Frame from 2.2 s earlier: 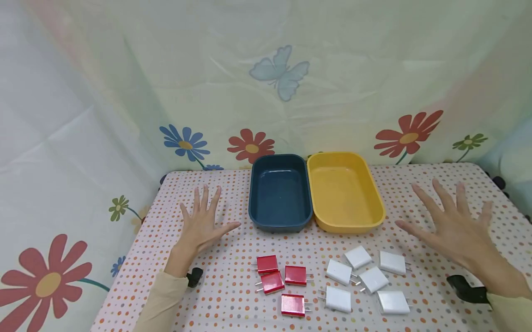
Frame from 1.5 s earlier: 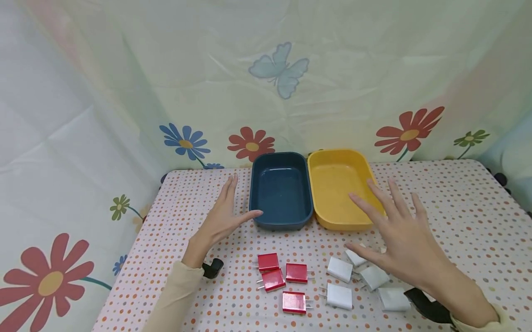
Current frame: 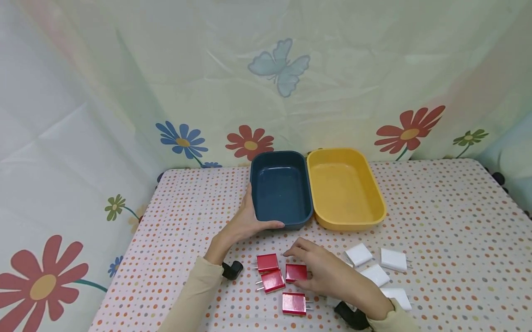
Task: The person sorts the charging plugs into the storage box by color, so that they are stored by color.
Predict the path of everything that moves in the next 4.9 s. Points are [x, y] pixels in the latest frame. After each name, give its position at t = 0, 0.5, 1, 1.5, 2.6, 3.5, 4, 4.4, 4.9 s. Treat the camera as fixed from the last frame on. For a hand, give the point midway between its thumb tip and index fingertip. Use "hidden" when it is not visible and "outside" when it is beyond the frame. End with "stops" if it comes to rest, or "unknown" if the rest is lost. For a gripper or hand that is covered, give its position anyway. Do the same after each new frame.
red charging plug: [296, 272] [295, 273] [296, 273] [297, 270] [289, 194] [283, 202] [286, 208] stops
right hand: [300, 273] [300, 278] [300, 278] [301, 275] [295, 197] [289, 205] [293, 209] [296, 209] [297, 209]

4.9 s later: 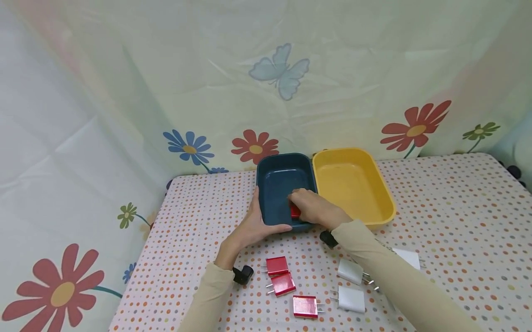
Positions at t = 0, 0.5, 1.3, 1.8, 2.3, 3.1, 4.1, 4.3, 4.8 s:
red charging plug: [305, 306] [305, 306] [305, 306] [305, 306] [305, 306] [305, 306] [307, 248] [304, 219] [294, 192]
right hand: [305, 211] [303, 211] [298, 256] [309, 291] [306, 312] [310, 314] [311, 255] [310, 226] [302, 195]

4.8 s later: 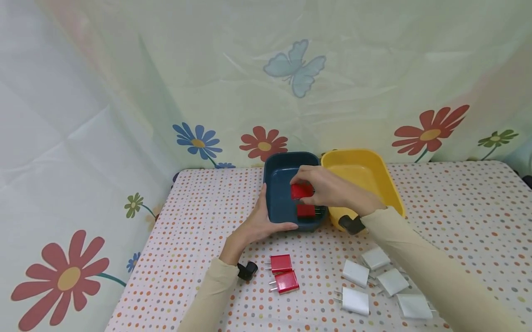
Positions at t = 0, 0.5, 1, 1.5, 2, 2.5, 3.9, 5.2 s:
right hand: [309, 195] [307, 192] [307, 194] [310, 195] [310, 196] [307, 193] [290, 282] [294, 296]

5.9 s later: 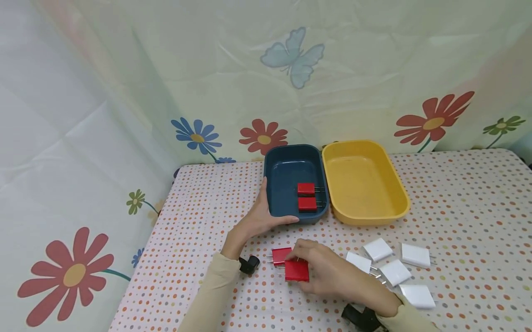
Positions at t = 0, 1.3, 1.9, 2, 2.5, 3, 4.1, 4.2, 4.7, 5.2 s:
red charging plug: [297, 271] [286, 198] [283, 202] stops
right hand: [302, 275] [295, 201] [292, 204] [292, 205] [292, 205] [290, 198] [269, 221] [270, 231] [283, 257] [289, 259]

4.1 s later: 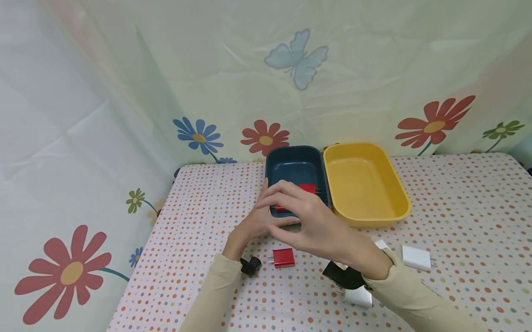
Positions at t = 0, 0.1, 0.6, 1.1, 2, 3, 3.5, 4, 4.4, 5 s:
red charging plug: [283, 257] [283, 257] [283, 257] [284, 257] [285, 259] [287, 200] [283, 177] [286, 183] [285, 186] [283, 187]
right hand: [273, 221] [273, 232] [284, 258] [290, 260] [292, 261] [293, 204] [290, 179] [294, 185] stops

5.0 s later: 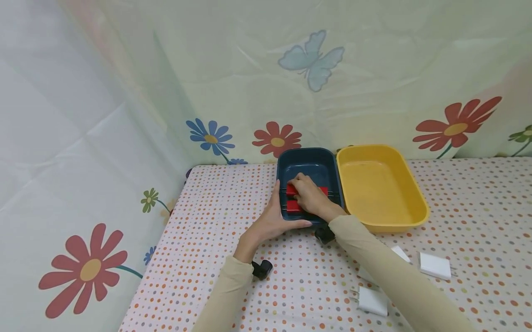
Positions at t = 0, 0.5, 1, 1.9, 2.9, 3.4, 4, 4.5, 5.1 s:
white charging plug: [372, 301] [372, 301] [372, 301] [372, 301] [374, 306] [376, 307] [390, 250] [377, 194] [365, 206]
right hand: [303, 190] [303, 192] [302, 188] [362, 229] [372, 309] [376, 312] [391, 253] [383, 197] [368, 208]

